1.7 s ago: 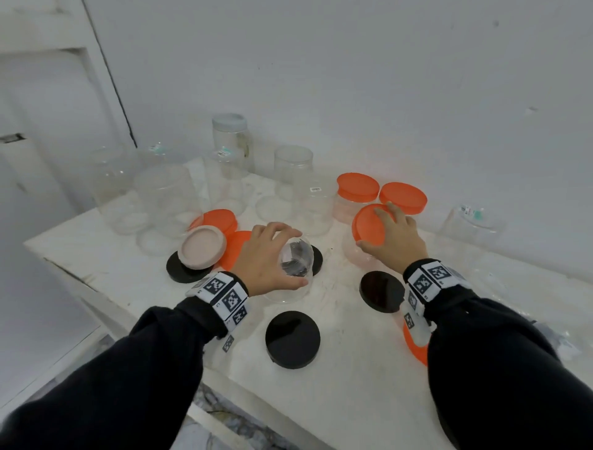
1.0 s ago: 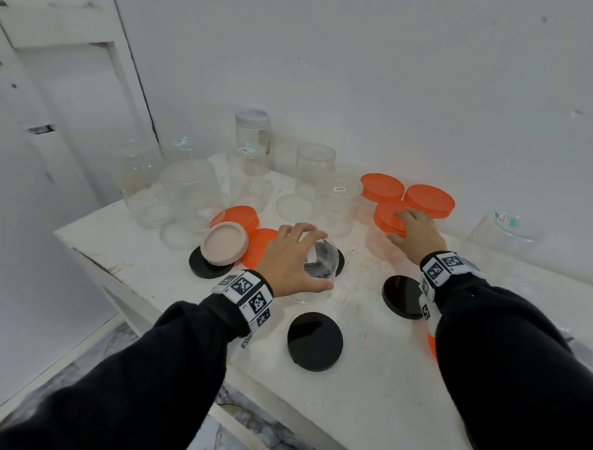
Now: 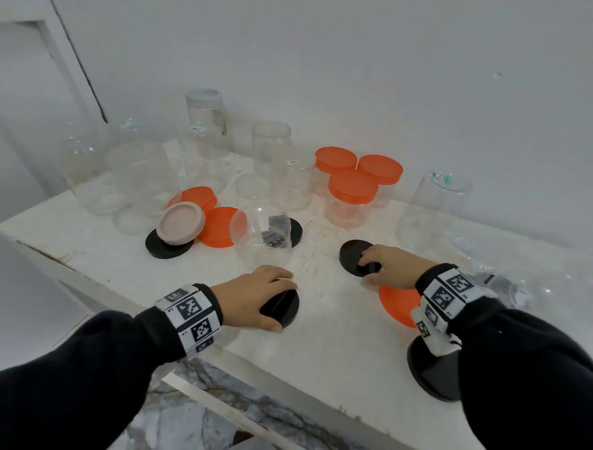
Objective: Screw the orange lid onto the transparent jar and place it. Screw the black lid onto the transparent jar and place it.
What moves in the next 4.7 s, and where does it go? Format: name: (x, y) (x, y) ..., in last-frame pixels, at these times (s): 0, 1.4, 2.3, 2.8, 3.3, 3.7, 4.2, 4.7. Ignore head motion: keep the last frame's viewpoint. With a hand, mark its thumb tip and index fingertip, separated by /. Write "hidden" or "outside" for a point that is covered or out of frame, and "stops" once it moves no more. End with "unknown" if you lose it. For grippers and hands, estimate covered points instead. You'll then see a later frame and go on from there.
glossy black lid: (279, 306) (343, 227) (334, 205) (327, 229) (307, 242) (285, 223) (272, 205) (299, 203)
tall clear jar: (433, 210) (425, 205) (407, 171) (384, 198) (360, 218) (342, 237) (330, 236) (342, 246)
left hand: (284, 326)/(299, 283) (356, 253)/(361, 209) (346, 230)/(352, 185) (340, 256)/(340, 201) (322, 271)/(319, 211) (300, 249)/(298, 193) (287, 229)/(288, 178) (309, 225)/(323, 180)
right hand: (363, 275)/(358, 260) (418, 199)/(429, 169) (416, 207)/(444, 155) (387, 236)/(430, 211) (351, 274)/(383, 228) (328, 279)/(357, 253) (319, 272)/(344, 240) (323, 266)/(349, 235)

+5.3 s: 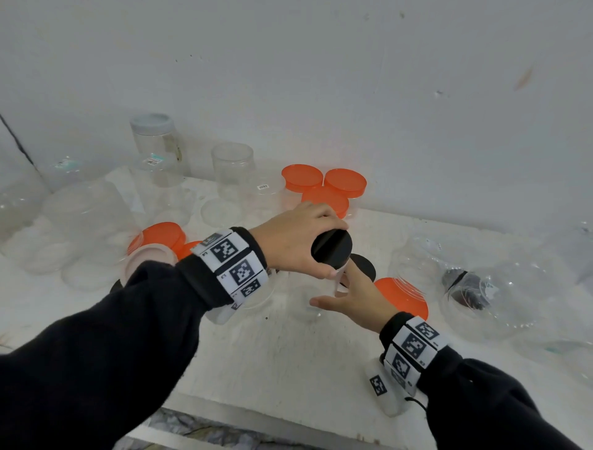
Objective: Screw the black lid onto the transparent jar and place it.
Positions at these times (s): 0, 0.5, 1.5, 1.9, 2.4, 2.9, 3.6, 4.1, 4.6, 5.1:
glossy black lid: (330, 248) (325, 246) (314, 252) (321, 256) (319, 256) (318, 254) (320, 256) stops
tall clear jar: (320, 286) (318, 285) (312, 289) (318, 295) (316, 296) (318, 297) (318, 298) (319, 299) stops
left hand: (337, 272)/(347, 228) (329, 294)/(327, 205) (334, 288)/(314, 243) (334, 293)/(318, 243) (332, 295)/(318, 247) (336, 298)/(319, 247) (334, 297)/(318, 249) (337, 301)/(320, 252) (335, 301)/(320, 253) (339, 304)/(323, 252)
right hand: (308, 297)/(321, 257) (316, 306)/(333, 244) (323, 278)/(285, 235) (339, 285)/(288, 246) (327, 287)/(287, 243) (305, 287)/(305, 234) (313, 289)/(292, 237) (305, 286)/(300, 244) (330, 292)/(290, 248) (296, 280)/(327, 246)

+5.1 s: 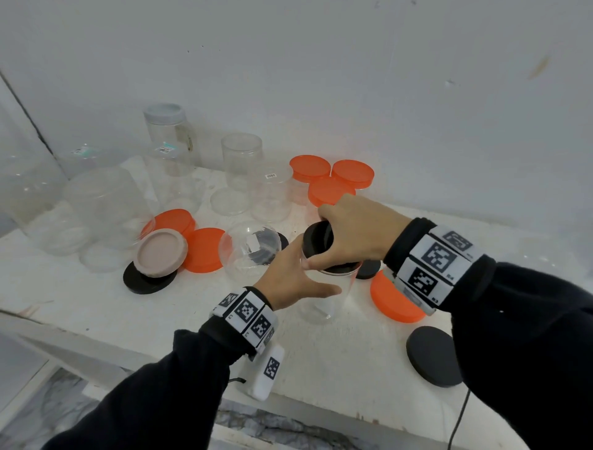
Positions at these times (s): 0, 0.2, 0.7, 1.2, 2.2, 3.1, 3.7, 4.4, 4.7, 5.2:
glossy black lid: (324, 244) (327, 250) (326, 246) (328, 248) (332, 252) (330, 252) (330, 254) (330, 257) stops
tall clear jar: (324, 286) (323, 287) (324, 287) (326, 289) (329, 292) (330, 294) (329, 295) (329, 297) stops
left hand: (341, 288)/(327, 238) (338, 286)/(326, 239) (345, 291)/(329, 236) (347, 290)/(333, 237) (346, 294)/(335, 246) (352, 297)/(337, 247) (350, 297)/(335, 245) (350, 298)/(334, 248) (349, 300)/(332, 249) (352, 306)/(335, 255)
right hand: (300, 263)/(331, 231) (331, 282)/(293, 233) (304, 265)/(322, 229) (300, 260)/(337, 236) (337, 282)/(301, 238) (301, 260)/(333, 237) (307, 274)/(314, 233) (319, 283)/(301, 242) (312, 283)/(302, 234) (319, 287)/(301, 242)

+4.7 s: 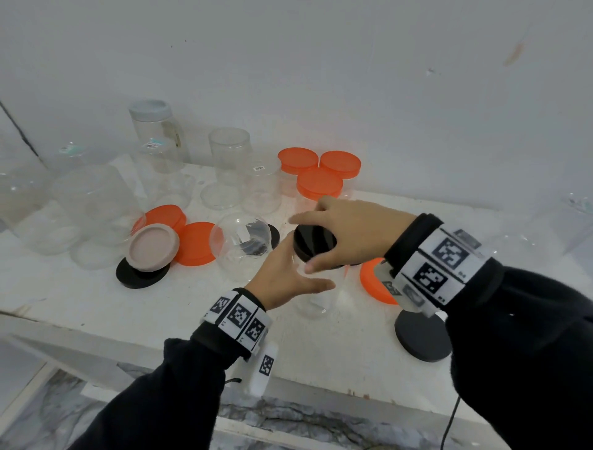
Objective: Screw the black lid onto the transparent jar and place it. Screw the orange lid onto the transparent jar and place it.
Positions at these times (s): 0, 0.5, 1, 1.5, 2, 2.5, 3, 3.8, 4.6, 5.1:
glossy black lid: (316, 242) (317, 246) (350, 195) (415, 147) (413, 166) (404, 169) (398, 164) (402, 165) stops
tall clear jar: (318, 281) (317, 284) (326, 234) (383, 180) (393, 196) stops
wide clear jar: hidden hidden hidden (411, 244) (411, 244) (411, 244) (411, 244) (413, 239) (416, 205) (443, 217)
left hand: (338, 282)/(320, 235) (339, 287)/(323, 240) (306, 230)/(300, 206) (275, 240)/(268, 218) (269, 251)/(266, 227) (269, 249)/(265, 224) (270, 246)/(265, 223) (271, 244)/(266, 221) (372, 276)/(375, 246) (389, 303)/(405, 261)
right hand: (300, 266)/(290, 221) (307, 270)/(289, 229) (329, 212)/(328, 168) (393, 160)/(411, 120) (395, 178)/(407, 147) (390, 184)/(398, 157) (391, 182)/(401, 161) (398, 238)/(405, 201) (414, 225)/(427, 172) (434, 240)/(463, 186)

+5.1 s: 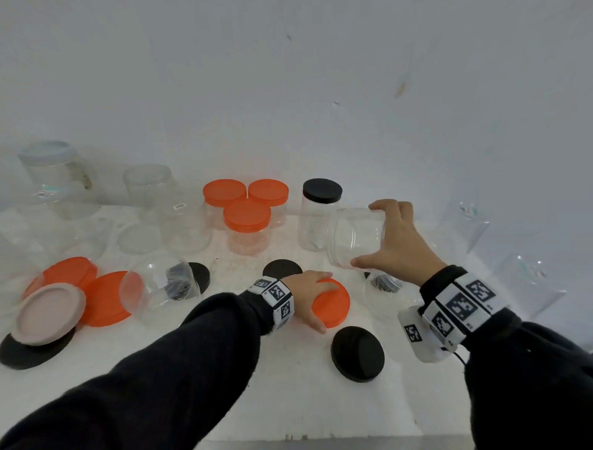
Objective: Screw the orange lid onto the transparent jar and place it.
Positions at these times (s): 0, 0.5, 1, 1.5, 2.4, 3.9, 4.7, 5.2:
wide orange lid: (327, 302) (304, 302) (232, 324) (216, 319) (241, 314) (243, 331) stops
wide clear jar: (358, 238) (343, 242) (308, 287) (281, 305) (276, 331) (246, 354) stops
left hand: (324, 328)/(337, 282) (304, 334)/(317, 281) (242, 369)/(244, 295) (230, 363)/(224, 288) (247, 356)/(252, 287) (241, 366)/(245, 297) stops
right hand: (351, 262)/(370, 208) (334, 268)/(355, 209) (293, 314)/(322, 260) (255, 341)/(287, 286) (259, 366)/(273, 307) (262, 359)/(215, 303) (233, 366)/(228, 292) (244, 368)/(215, 301)

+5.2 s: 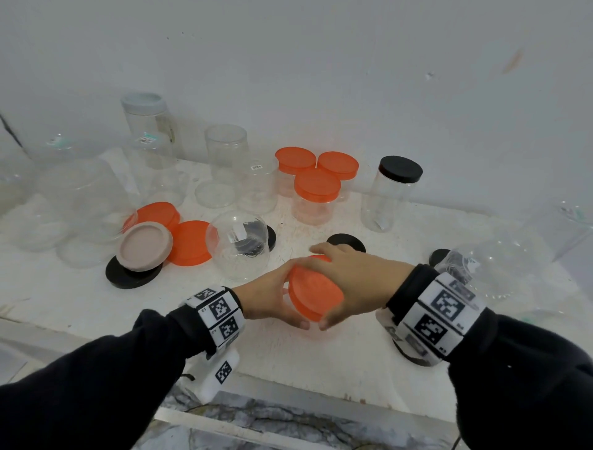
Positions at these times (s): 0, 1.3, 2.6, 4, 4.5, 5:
round clear jar: (238, 244) (238, 244) (238, 244) (285, 254) (291, 260) (284, 259)
wide orange lid: (317, 290) (316, 289) (326, 259) (324, 212) (328, 213) (332, 209)
wide clear jar: (312, 314) (312, 313) (323, 287) (322, 235) stops
left hand: (310, 325)/(311, 263) (309, 328)/(312, 269) (289, 251)/(290, 227) (307, 269)/(300, 218) (314, 283)/(307, 230) (219, 247)/(217, 219)
right hand: (317, 325)/(291, 260) (308, 322)/(285, 260) (318, 292)/(319, 269) (317, 227)/(317, 207) (322, 225)/(319, 208) (302, 219)/(298, 207)

